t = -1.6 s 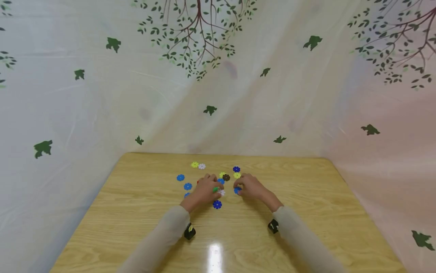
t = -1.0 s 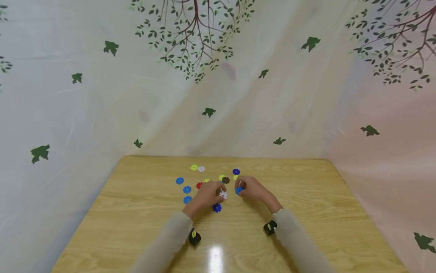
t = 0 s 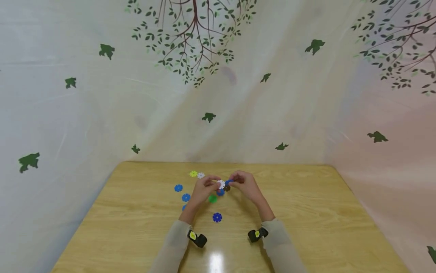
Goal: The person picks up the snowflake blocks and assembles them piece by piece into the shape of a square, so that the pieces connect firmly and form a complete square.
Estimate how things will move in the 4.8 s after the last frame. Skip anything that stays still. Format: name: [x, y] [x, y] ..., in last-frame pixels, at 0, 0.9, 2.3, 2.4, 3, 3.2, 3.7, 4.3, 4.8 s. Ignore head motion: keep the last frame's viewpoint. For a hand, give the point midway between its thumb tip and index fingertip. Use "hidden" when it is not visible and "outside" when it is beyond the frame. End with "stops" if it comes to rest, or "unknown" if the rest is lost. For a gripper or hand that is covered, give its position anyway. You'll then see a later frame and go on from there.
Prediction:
light blue snowflake block: [228, 183] [226, 183] [214, 179] [213, 179] [215, 180] [215, 180] [216, 180] stops
yellow snowflake block: [237, 185] [237, 185] [237, 185] [237, 185] [236, 184] [238, 184] [229, 178] [224, 178] [223, 179]
left hand: [221, 182] [220, 183] [212, 179] [211, 179] [212, 179] [212, 180] [213, 179] stops
right hand: [230, 181] [228, 182] [231, 176] [235, 178] [238, 185] [239, 186] [231, 177] [227, 175] [226, 177]

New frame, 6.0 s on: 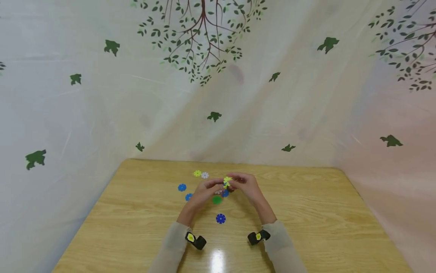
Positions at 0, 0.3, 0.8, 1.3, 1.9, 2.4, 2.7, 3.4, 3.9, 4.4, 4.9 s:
white snowflake block: [218, 193] [215, 193] [210, 190] [208, 190] hidden hidden hidden hidden hidden hidden hidden
yellow snowflake block: [228, 180] [224, 181] [215, 178] [214, 180] [217, 183] [220, 184] [221, 184] [223, 184] hidden hidden hidden
brown snowflake block: [230, 190] [230, 190] [230, 190] [230, 188] [228, 183] [225, 182] [227, 181] [227, 182] [223, 180] [219, 179] [216, 179]
left hand: [225, 183] [223, 182] [215, 177] [214, 178] [218, 181] [220, 183] [221, 183] [224, 184] [223, 180] [221, 180] [217, 179]
right hand: [229, 178] [224, 180] [229, 177] [231, 187] [230, 182] [228, 179] [230, 178] [229, 179] [225, 178] [225, 175] [228, 182]

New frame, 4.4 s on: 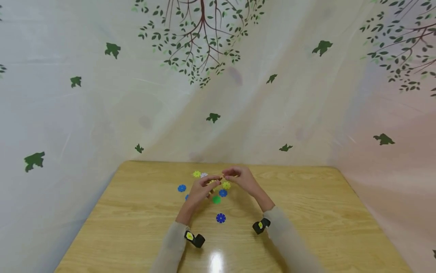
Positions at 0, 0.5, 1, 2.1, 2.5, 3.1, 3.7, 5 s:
right hand: [225, 175] [227, 181] [226, 186] [227, 174] [228, 175] [230, 176] stops

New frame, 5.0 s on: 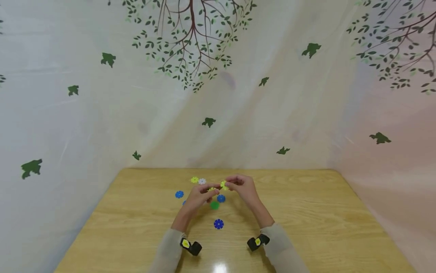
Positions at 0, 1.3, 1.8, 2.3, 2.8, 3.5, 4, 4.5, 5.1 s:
yellow snowflake block: [224, 186] [224, 185] [226, 186] [227, 187] [226, 186] [222, 187] [214, 181] [208, 178] [207, 179]
left hand: [220, 189] [221, 188] [222, 189] [223, 189] [223, 189] [221, 188] [213, 183] [208, 179] [207, 179]
right hand: [226, 182] [228, 181] [228, 182] [229, 182] [229, 183] [223, 182] [224, 181] [220, 196] [222, 197]

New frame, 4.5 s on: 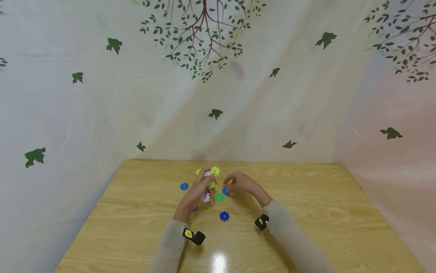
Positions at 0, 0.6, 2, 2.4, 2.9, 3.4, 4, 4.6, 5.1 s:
white snowflake block: [206, 198] [208, 198] [211, 203] [212, 203] [213, 203] [216, 204] [214, 208] [207, 202] [205, 201]
light blue snowflake block: hidden hidden hidden hidden hidden hidden [216, 201] [207, 195] [206, 195]
yellow snowflake block: [212, 185] [212, 185] [217, 190] [218, 190] [219, 191] [221, 190] [218, 195] [209, 188] [208, 187]
yellow snowflake block: [215, 171] [214, 171] [220, 177] [221, 177] [222, 177] [223, 177] [217, 179] [206, 173] [204, 173]
light blue snowflake block: [225, 191] [228, 189] [227, 179] [228, 178] [229, 178] [229, 178] [226, 181] [215, 176] [212, 174]
left hand: [214, 172] [214, 172] [220, 176] [221, 176] [222, 177] [223, 177] [222, 175] [214, 173] [212, 172]
right hand: [226, 188] [228, 190] [227, 179] [227, 179] [228, 179] [228, 179] [225, 181] [224, 191] [224, 215]

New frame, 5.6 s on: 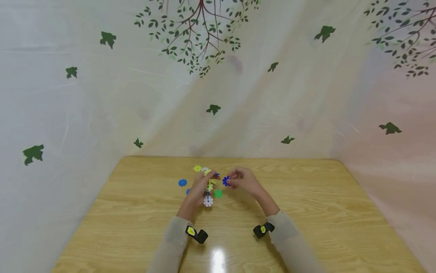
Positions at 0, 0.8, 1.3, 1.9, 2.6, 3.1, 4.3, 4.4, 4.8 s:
white snowflake block: [208, 201] [212, 202] [215, 204] [214, 204] [206, 203] [205, 206] [219, 216] stops
light blue snowflake block: [208, 195] [212, 195] [215, 197] [214, 197] [204, 196] [203, 199] [218, 209] stops
yellow snowflake block: [210, 187] [212, 187] [215, 189] [214, 188] [201, 188] [200, 191] [215, 201] stops
brown snowflake block: hidden [212, 181] [215, 182] [208, 181] [200, 181] [198, 184] hidden hidden hidden
yellow snowflake block: [207, 172] [213, 174] [216, 175] [213, 173] hidden hidden [211, 185] stops
dark blue snowflake block: [226, 181] [224, 175] [226, 175] [225, 175] [211, 172] [208, 174] [224, 184] stops
green snowflake block: [219, 194] [219, 194] [219, 194] [219, 194] [219, 194] [218, 194] [233, 182] stops
left hand: [217, 171] [216, 170] [219, 173] [224, 172] [209, 170] [207, 172] [224, 184] stops
right hand: [228, 180] [227, 172] [228, 173] [229, 171] [224, 178] [219, 193] [235, 183] stops

